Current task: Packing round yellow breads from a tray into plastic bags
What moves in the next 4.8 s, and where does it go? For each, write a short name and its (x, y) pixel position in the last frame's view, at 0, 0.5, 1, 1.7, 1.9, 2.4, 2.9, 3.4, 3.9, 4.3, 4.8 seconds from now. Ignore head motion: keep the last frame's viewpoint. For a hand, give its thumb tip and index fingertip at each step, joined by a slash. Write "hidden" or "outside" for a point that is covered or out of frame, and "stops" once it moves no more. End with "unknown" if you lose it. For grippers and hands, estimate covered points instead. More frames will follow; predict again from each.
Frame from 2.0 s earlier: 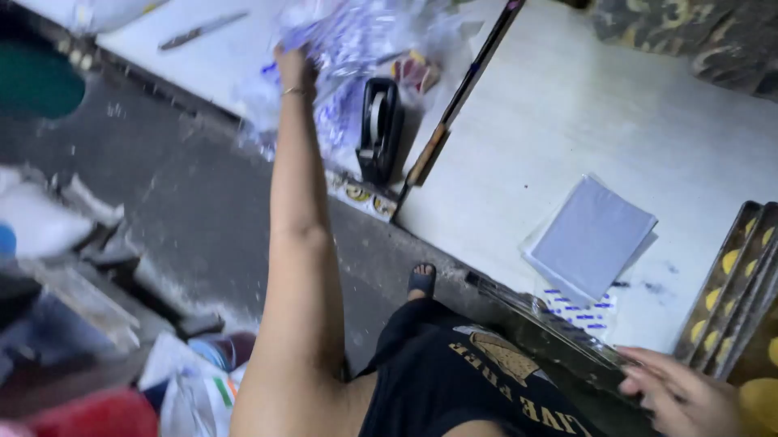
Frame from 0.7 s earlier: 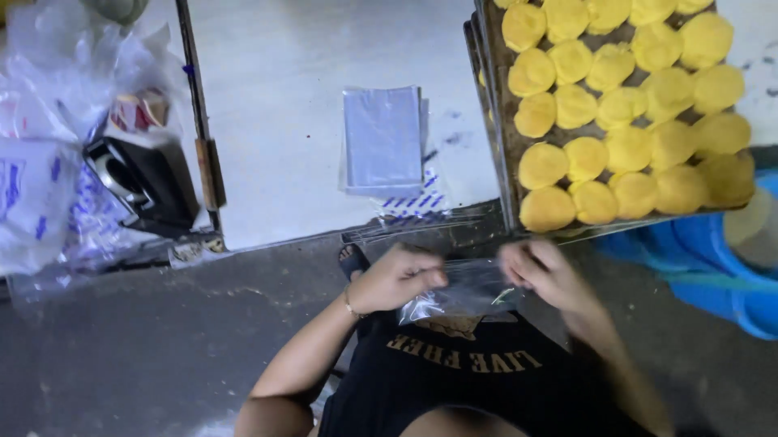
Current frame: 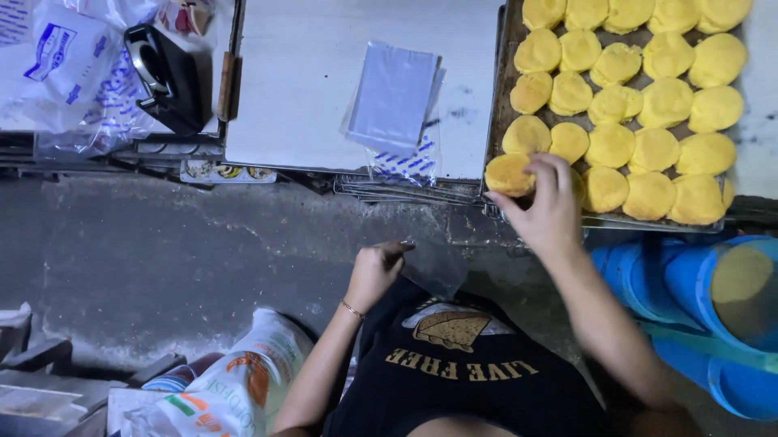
clear plastic bag: (435, 267) (419, 308) (485, 299) (517, 296) (519, 297) (509, 284) (487, 233) (497, 207) (519, 186) (512, 180) (472, 142)
stack of round yellow breads: (698, 199) (698, 199) (703, 202) outside (735, 89) (532, 162) (574, 137) (521, 166) (518, 167) (511, 180) (465, 135)
left hand: (403, 262)/(410, 254) (390, 292)/(403, 293) (456, 283)/(470, 284) (481, 299)/(495, 292) (484, 298)/(499, 293) (479, 278)/(497, 264) (486, 196)/(509, 193) (494, 167)/(515, 161) (497, 160)/(516, 154) (514, 146)/(511, 147) (550, 141)/(565, 127)
right hand: (491, 193)/(525, 169) (668, 223)/(731, 183) (698, 217)/(690, 189) outside (675, 125)/(755, 75) (510, 202)/(538, 159) (550, 193)/(609, 114) (524, 205)/(514, 154) (537, 191)/(506, 154) (549, 169)/(554, 160) (548, 167)/(543, 149)

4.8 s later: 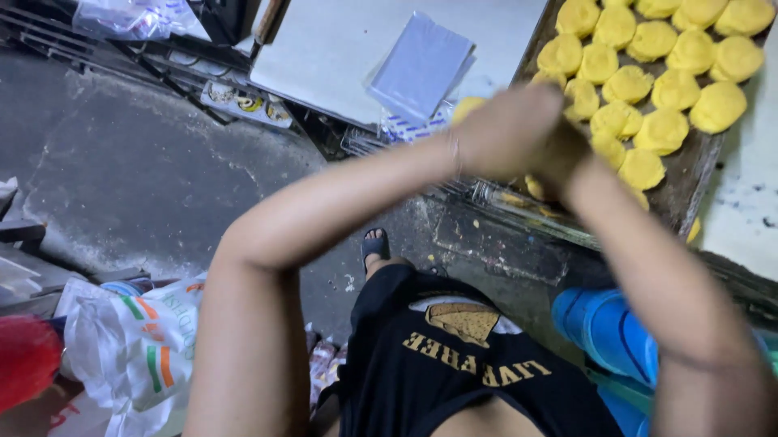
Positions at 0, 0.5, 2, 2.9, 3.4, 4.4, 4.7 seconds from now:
clear plastic bag: (477, 121) (429, 218) outside outside outside outside outside
clear plastic bag: hidden hidden hidden hidden hidden (408, 65) (429, 143)
stack of round yellow breads: (472, 114) (418, 224) (387, 2) outside outside outside outside
left hand: (545, 136)/(562, 127) (403, 229)/(423, 200) outside outside outside (408, 81)/(425, 57) (411, 108)/(396, 116)
right hand: (538, 166)/(539, 149) (546, 156)/(523, 125) outside outside (421, 77)/(425, 67) (421, 75)/(422, 70) (461, 120)/(451, 133)

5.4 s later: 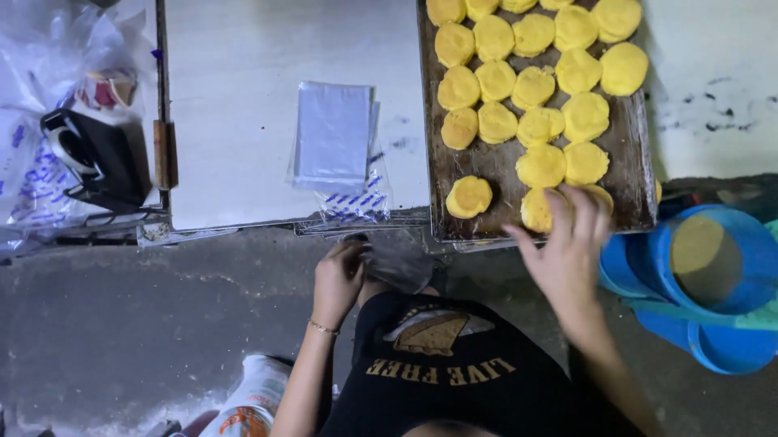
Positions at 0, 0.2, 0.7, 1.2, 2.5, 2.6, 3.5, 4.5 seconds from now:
clear plastic bag: (399, 261) (402, 273) (405, 262) (386, 235) (466, 223) (474, 227) (405, 182) (351, 111)
stack of round yellow breads: (565, 206) (567, 203) (591, 206) (574, 139) (488, 166) (469, 175) (391, 198) hidden
left hand: (363, 259)/(372, 246) (362, 269)/(370, 256) (365, 252)/(376, 241) (347, 219)/(364, 212) (447, 196)/(472, 170) (446, 186)/(463, 155) (372, 191)/(390, 149) (303, 100)/(321, 68)
right hand: (504, 223)/(544, 189) (571, 206)/(594, 174) (595, 217)/(623, 199) (567, 155)/(605, 139) (477, 209)/(519, 133) (471, 208)/(468, 154) (435, 108)/(456, 57) (333, 114)/(325, 98)

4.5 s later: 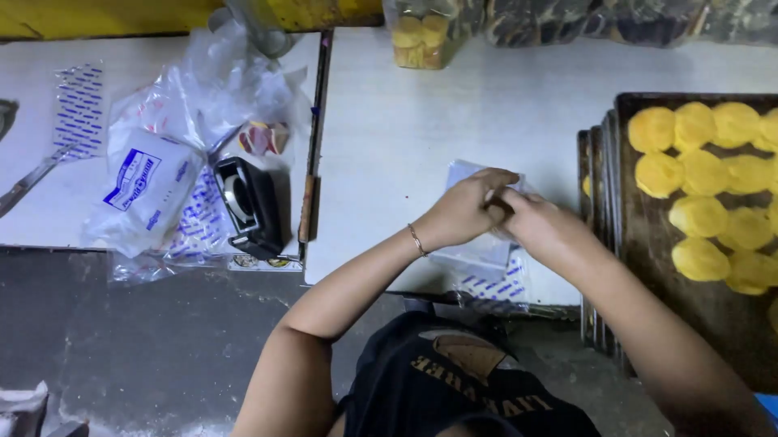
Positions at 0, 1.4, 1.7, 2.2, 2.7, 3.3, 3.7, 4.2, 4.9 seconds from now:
clear plastic bag: (508, 206) (420, 77) stops
clear plastic bag: hidden (478, 224) (602, 320) (553, 319) (556, 357) (548, 336) (544, 329) (508, 298) (533, 244)
stack of round yellow breads: hidden hidden (776, 268) (776, 268) (772, 263) outside outside (527, 282) (518, 233)
round yellow bread: hidden (699, 260) (699, 260) (730, 262) (667, 316) (667, 316) (667, 316) hidden hidden
left hand: (497, 209)/(517, 180) (493, 238)/(484, 240) (593, 352)/(602, 353) (528, 293)/(539, 289) (520, 336)/(528, 331) (503, 321)/(526, 317) (512, 307)/(536, 297) (521, 285)/(542, 269) (560, 274)/(586, 237)
right hand: (520, 225)/(512, 206) (493, 240)/(490, 224) (593, 257)/(588, 254) (734, 248)/(735, 233) (720, 269)/(767, 261) outside (761, 323)/outside (524, 303)/(522, 278) (542, 286)/(527, 272)

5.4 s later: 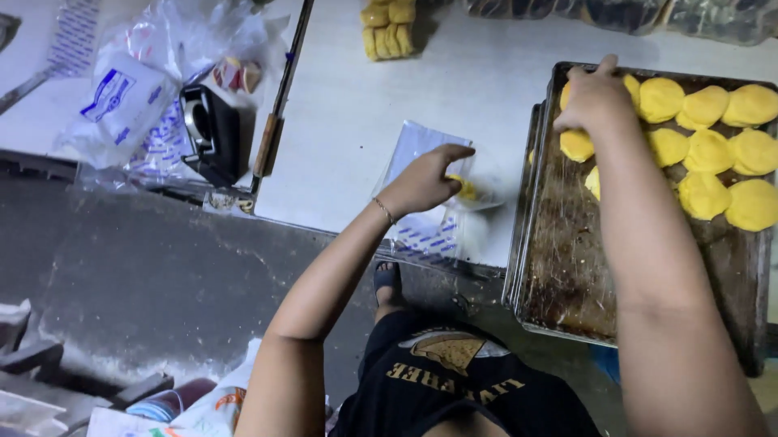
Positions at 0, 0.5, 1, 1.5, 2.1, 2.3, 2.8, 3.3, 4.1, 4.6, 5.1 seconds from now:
clear plastic bag: (474, 191) (501, 173) (486, 166) (463, 171) (447, 141) (441, 152) (399, 62) (384, 53) stops
clear plastic bag: hidden hidden hidden hidden hidden hidden hidden (427, 196) (459, 245) (445, 262) (448, 278)
stack of round yellow breads: (464, 191) (485, 188) (470, 177) (461, 185) (445, 151) (443, 157) (398, 76) (387, 67) stops
stack of round yellow breads: (596, 95) (647, 117) (585, 183) (467, 141) (446, 137) (439, 148) (400, 53) (383, 42) stops
stack of round yellow breads: hidden hidden hidden hidden hidden hidden hidden (648, 200) (648, 200) (657, 182) (655, 160)
left hand: (456, 184)/(471, 149) (485, 174)/(506, 136) (473, 150)/(506, 128) (447, 125)/(479, 123) (430, 100)/(447, 117) (440, 142)/(440, 141) (394, 53)/(394, 44) (427, 237)/(428, 236) (452, 201)/(452, 208) (412, 249)/(426, 239) (415, 267)/(427, 261)
right hand: (562, 135)/(574, 69) (652, 123)/(698, 81) (582, 191)/(598, 146) (470, 160)/(461, 124) (452, 125)/(472, 100) (450, 137)/(439, 131) (489, 250)/(491, 242) (430, 234)/(442, 210) (517, 244)/(499, 235) (629, 199)/(651, 168) (648, 167)/(668, 143)

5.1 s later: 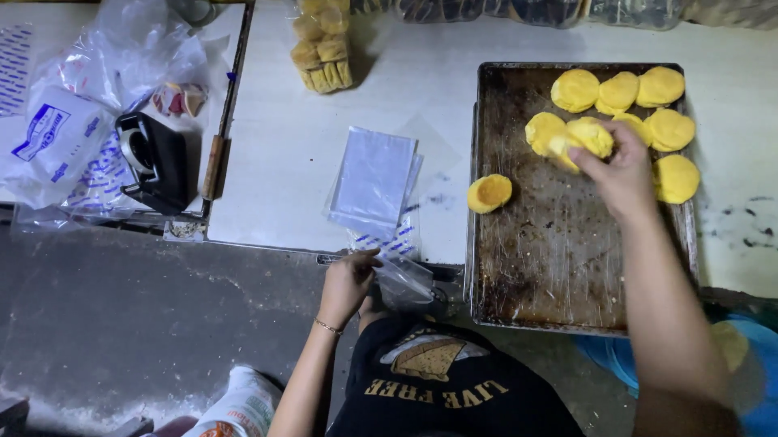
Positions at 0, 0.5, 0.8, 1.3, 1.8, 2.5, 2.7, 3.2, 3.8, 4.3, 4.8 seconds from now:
clear plastic bag: (405, 279) (419, 274) (431, 266) (438, 264) (366, 206) (540, 190) (525, 205) (443, 264) (480, 257) (512, 240) (554, 206)
stack of round yellow breads: (579, 143) (563, 135) (575, 173) (561, 187) (571, 238) (601, 235) (601, 247) (527, 268) (504, 231) (523, 222) (545, 211)
round yellow bread: (489, 193) (489, 193) (489, 193) (489, 193) (489, 193) (539, 254) (529, 262) hidden hidden hidden hidden
left hand: (371, 272)/(382, 265) (390, 254)/(403, 256) (400, 243)/(420, 246) (410, 234)/(429, 241) (345, 205)/(317, 176) (527, 251)/(509, 193) (506, 223)/(495, 174) (390, 234)/(430, 230) (479, 219)/(508, 209) (525, 224)/(582, 213) (527, 203)/(561, 158)
right hand: (573, 151)/(589, 126) (560, 166)/(570, 110) (551, 201)/(591, 154) (549, 203)/(566, 177) (555, 256)/(587, 230) (575, 249)/(629, 222) (573, 254)/(628, 238) (537, 295)/(521, 262) (492, 252)/(508, 211) (514, 241)/(506, 217) (607, 94)/(547, 84)

